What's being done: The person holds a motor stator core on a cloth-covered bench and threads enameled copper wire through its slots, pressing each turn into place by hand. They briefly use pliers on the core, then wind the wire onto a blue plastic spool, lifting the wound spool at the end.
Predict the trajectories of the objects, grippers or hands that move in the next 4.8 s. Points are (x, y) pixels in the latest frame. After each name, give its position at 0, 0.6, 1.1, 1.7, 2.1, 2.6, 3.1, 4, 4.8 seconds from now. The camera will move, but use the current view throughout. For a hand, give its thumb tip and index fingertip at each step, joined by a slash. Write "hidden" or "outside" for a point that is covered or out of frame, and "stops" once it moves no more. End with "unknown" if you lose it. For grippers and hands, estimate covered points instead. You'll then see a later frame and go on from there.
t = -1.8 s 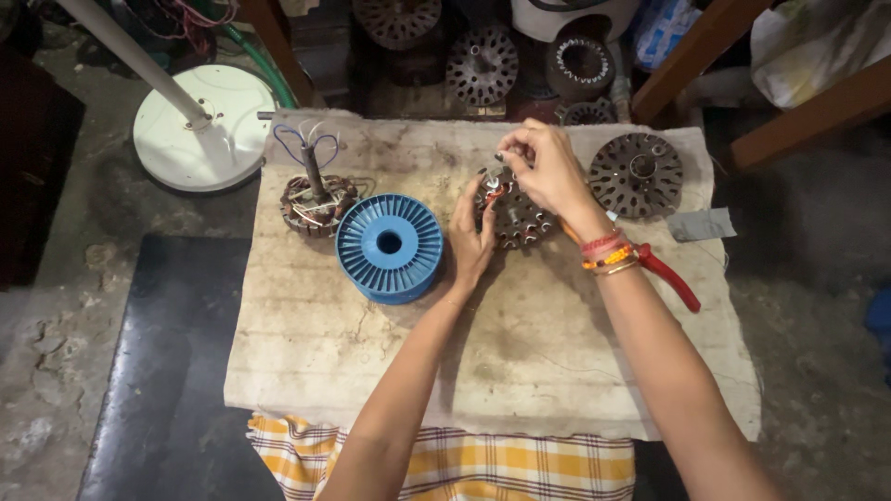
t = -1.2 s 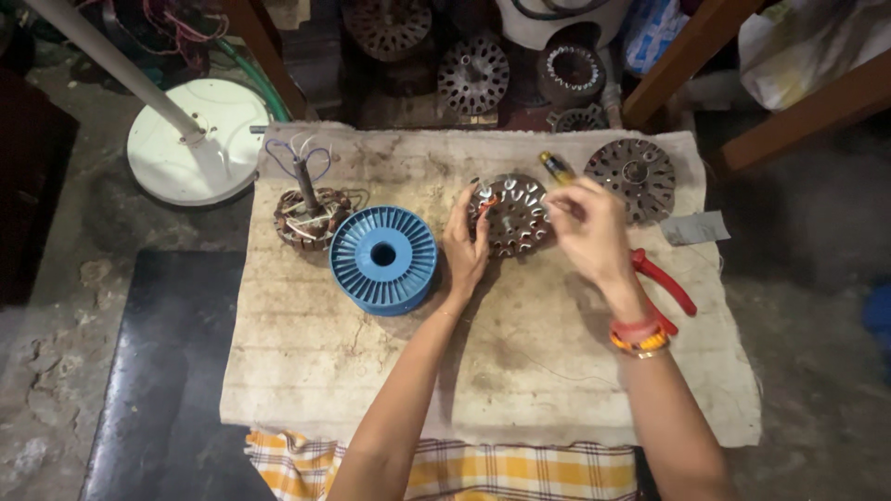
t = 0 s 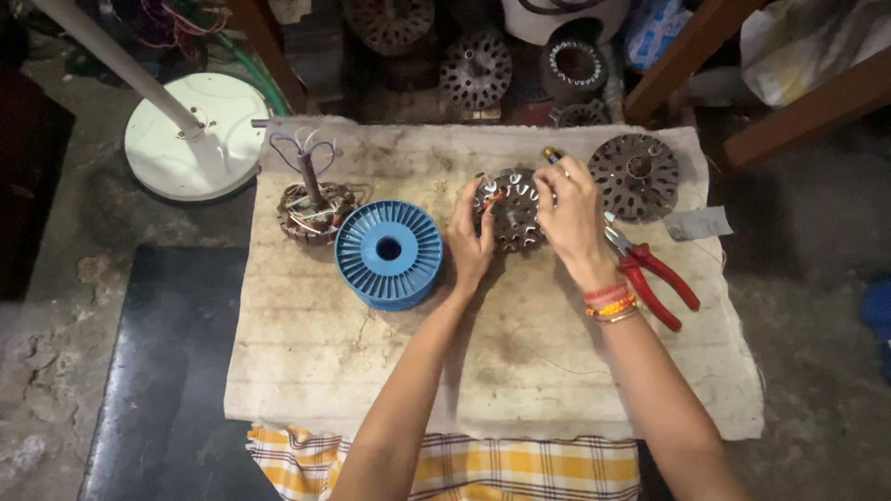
right hand: (541, 182)/(539, 179) (504, 156)/(503, 152) (568, 190)/(565, 183) (569, 194)/(573, 166) (542, 188)/(539, 177) (526, 148)/(528, 145) (522, 183)/(518, 173) (548, 192)/(547, 166) (538, 156)/(536, 144)

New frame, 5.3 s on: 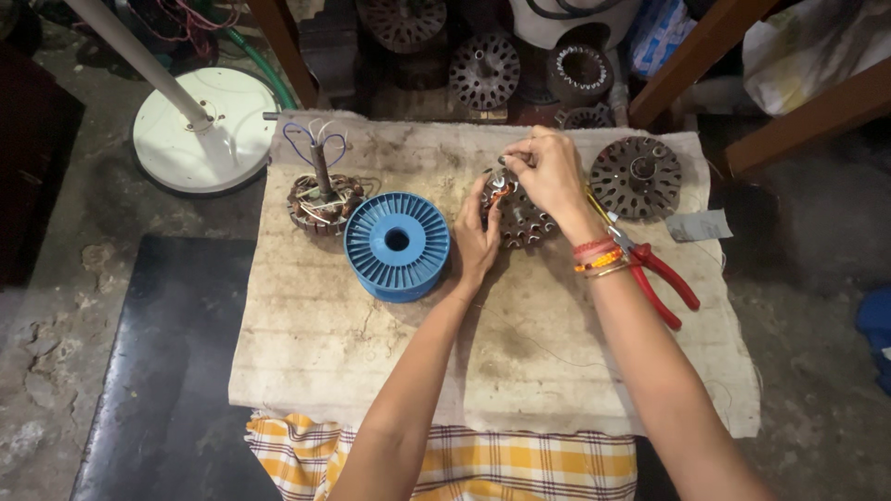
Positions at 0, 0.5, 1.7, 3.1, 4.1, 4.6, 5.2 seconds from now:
blue plastic spool of copper wire: (397, 245) (397, 245) (397, 245) (397, 241) (435, 228) (437, 250) (425, 227)
left hand: (499, 192)/(485, 160) (498, 193)/(486, 159) (495, 190)/(483, 158) (423, 254)/(397, 231) (456, 243)/(430, 218) (406, 248)/(446, 234) (436, 234)/(426, 215)
right hand: (507, 157)/(507, 148) (519, 169)/(516, 156) (594, 218)/(599, 198) (509, 216)/(501, 203) (505, 254)/(495, 245) (492, 229)/(495, 219) (478, 277)/(474, 270)

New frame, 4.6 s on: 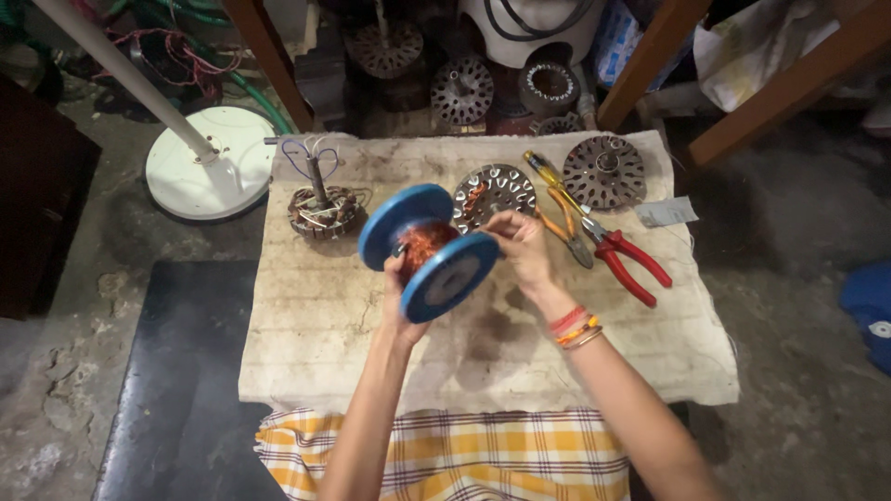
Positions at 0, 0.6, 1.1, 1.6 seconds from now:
blue plastic spool of copper wire: (427, 252) (415, 231) (424, 244) (459, 265)
left hand: (400, 254)/(437, 240) (428, 240)/(417, 224) (445, 262)/(429, 251) (479, 280)/(450, 253)
right hand: (479, 232)/(481, 222) (470, 278)/(465, 272) (477, 292)/(476, 293) (508, 244)/(515, 252)

